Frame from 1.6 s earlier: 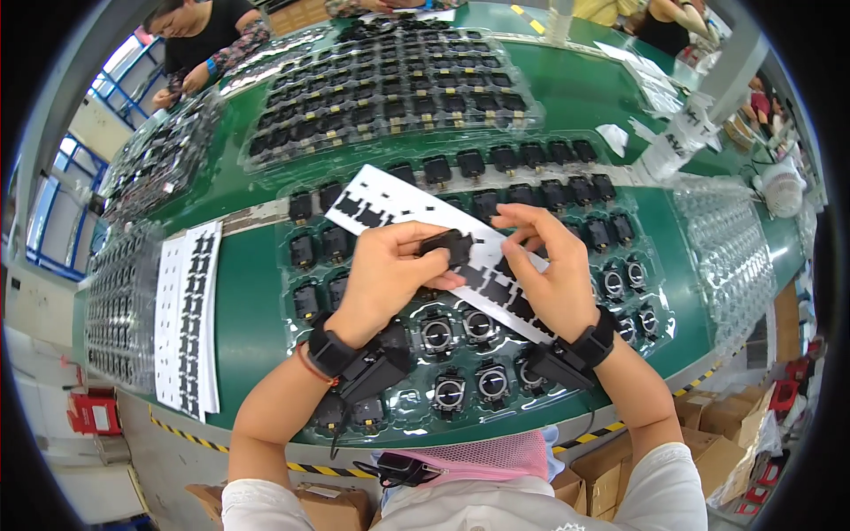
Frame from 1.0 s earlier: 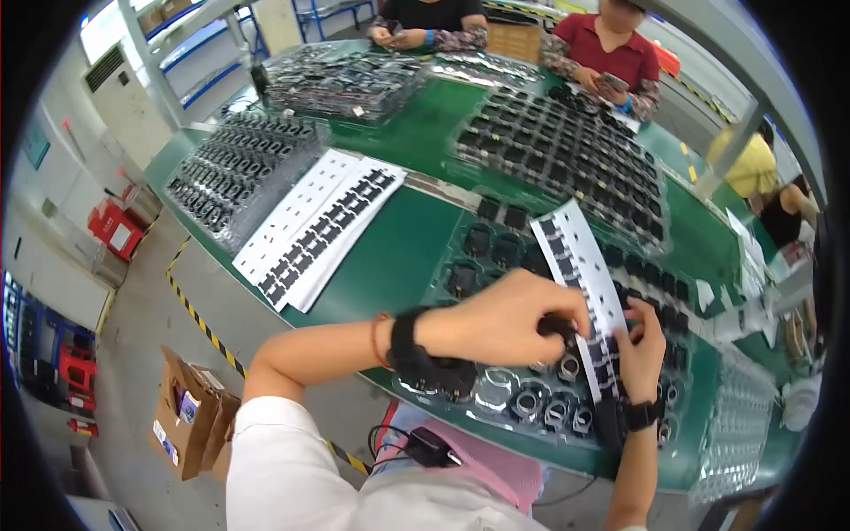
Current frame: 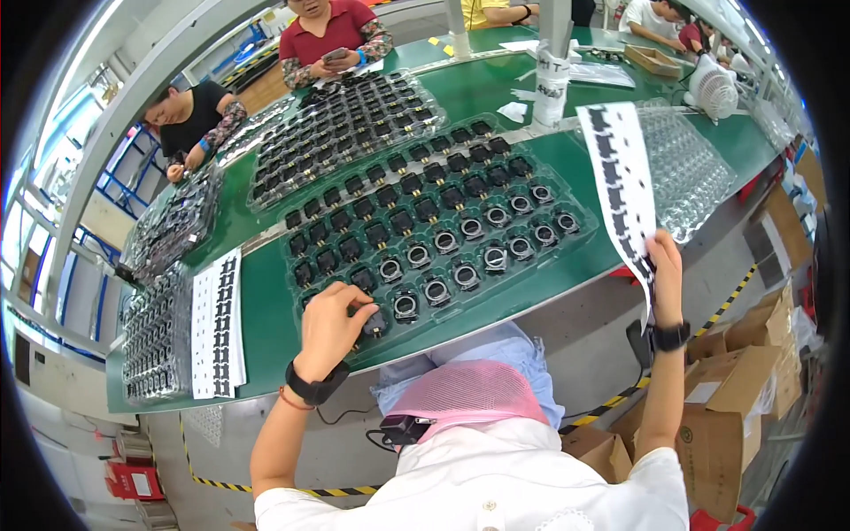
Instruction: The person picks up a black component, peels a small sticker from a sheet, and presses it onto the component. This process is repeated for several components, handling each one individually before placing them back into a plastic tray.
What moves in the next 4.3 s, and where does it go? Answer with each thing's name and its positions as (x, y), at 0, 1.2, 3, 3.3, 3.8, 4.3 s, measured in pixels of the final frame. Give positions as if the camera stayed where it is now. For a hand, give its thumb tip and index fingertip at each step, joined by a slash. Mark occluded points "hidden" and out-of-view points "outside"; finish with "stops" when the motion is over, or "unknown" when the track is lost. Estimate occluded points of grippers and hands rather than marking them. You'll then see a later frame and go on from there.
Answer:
white sheet of black stickers: (624, 199) (550, 103) (363, 182) (367, 184) (372, 187) (363, 187)
left hand: (372, 309)/(364, 302) (375, 337)/(361, 307) (414, 202)/(404, 184) (415, 200)/(410, 189) stops
right hand: (649, 242)/(643, 243) (599, 132)/(595, 134) (423, 192)/(423, 171) (426, 198)/(427, 180) (423, 196)/(427, 180) (426, 196)/(433, 185)

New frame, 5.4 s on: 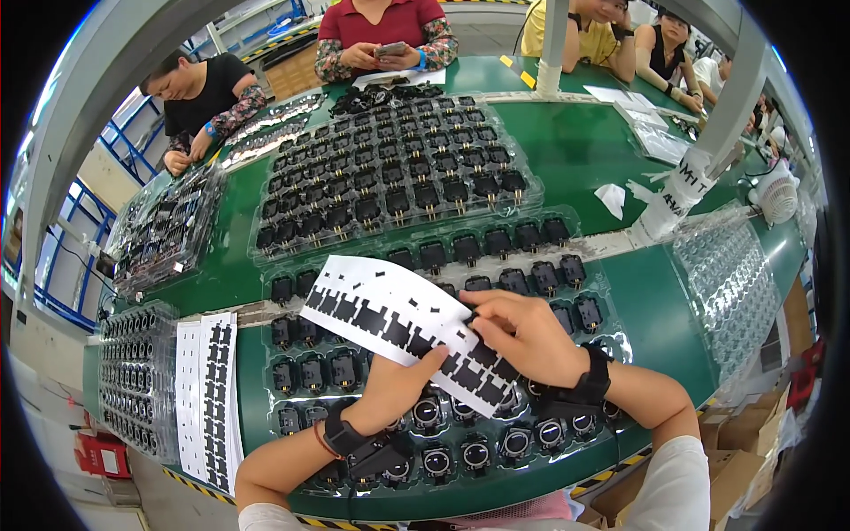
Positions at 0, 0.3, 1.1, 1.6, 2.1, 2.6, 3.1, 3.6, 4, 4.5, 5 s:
white sheet of black stickers: (405, 327) (412, 321) (386, 323) stops
black plastic component: hidden hidden hidden hidden hidden hidden (447, 334) (453, 338) (455, 341) (442, 334) (432, 343)
small black sticker: (470, 320) (474, 295) (459, 281) (451, 287) (453, 301) (456, 314) (459, 327) (458, 336) hidden hidden hidden
left hand: (445, 351)/(440, 320) (445, 345)/(435, 314) (389, 423)/(370, 419) (385, 414)/(353, 407) (379, 414)/(352, 402) (449, 394)/(467, 342) (448, 357)/(438, 317) (449, 365)/(446, 322) (461, 365)/(456, 324) (443, 340)/(433, 321) (436, 348)/(421, 329)
right hand: (481, 325)/(481, 323) (489, 304)/(485, 305) (465, 300)/(466, 275) (457, 300)/(458, 278) (468, 291)/(468, 282) (487, 297)/(481, 290) (477, 336)/(470, 324) (475, 346)/(470, 335) (483, 344)/(474, 333) (494, 329)/(478, 297) (489, 334)/(475, 281)

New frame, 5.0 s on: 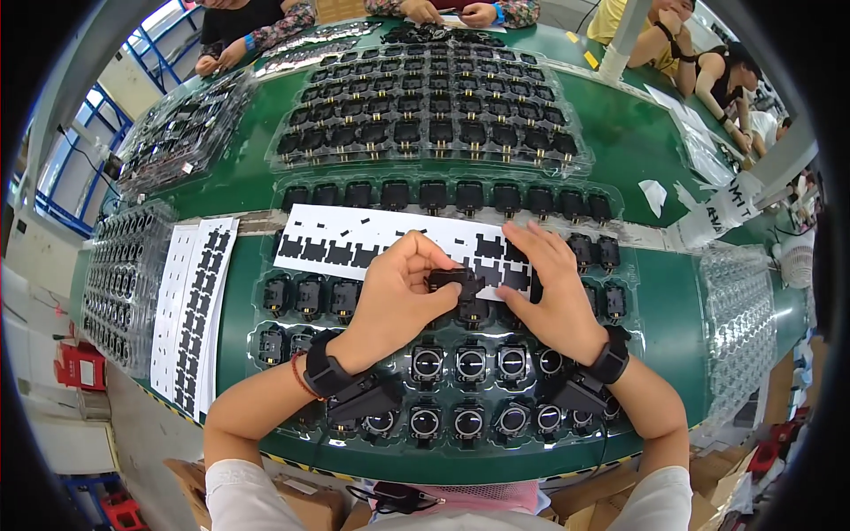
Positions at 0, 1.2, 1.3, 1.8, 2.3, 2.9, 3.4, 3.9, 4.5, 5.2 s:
white sheet of black stickers: (405, 250) (424, 245) (419, 247) (449, 234) (460, 241) (468, 243) (473, 249) (484, 266) stops
black plastic component: (428, 362) (428, 362) (428, 362) (428, 362) (428, 362) (428, 362) (428, 362) (428, 362) (446, 326) (467, 280)
small black sticker: hidden hidden hidden hidden hidden (502, 275) (504, 259) (517, 234) (509, 250) (481, 283)
left hand: (456, 291)/(445, 265) (456, 331)/(467, 288) (461, 288)/(478, 273) (480, 280)/(480, 249) (480, 294)/(480, 259) (478, 295)/(482, 268) (473, 292)/(474, 264) (440, 361)/(415, 345) (456, 369)/(478, 312) (456, 307)/(455, 262)
right hand: (511, 291)/(511, 229) (511, 278)/(513, 240) (506, 285)/(508, 246) (503, 282)/(513, 263) (508, 284)/(514, 274) (501, 289)/(509, 275) (517, 266)/(510, 262) (525, 254)/(526, 233) (528, 258)/(526, 239) (502, 300)/(500, 285)

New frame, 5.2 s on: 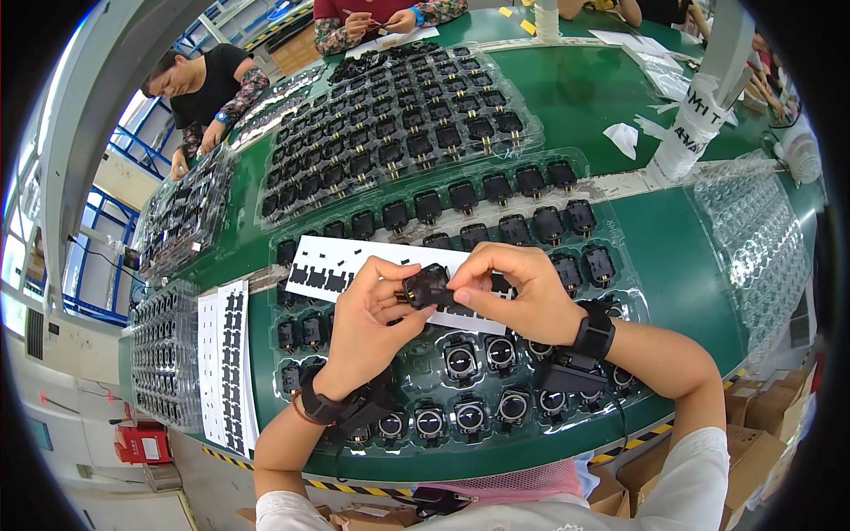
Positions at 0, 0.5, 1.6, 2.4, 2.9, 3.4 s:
black plastic component: (428, 287) (432, 295) (413, 297) (402, 304) (394, 294) hidden
left hand: (428, 313)/(415, 274) (434, 321)/(428, 280) (411, 301)/(397, 284) (409, 311)/(396, 283) (408, 302)/(389, 280) (373, 287)/(368, 278)
right hand: (462, 296)/(455, 284) (460, 300)/(453, 289) (477, 275)/(457, 254) (479, 276)/(462, 260) (481, 272)/(466, 255) (652, 321)/(673, 276)

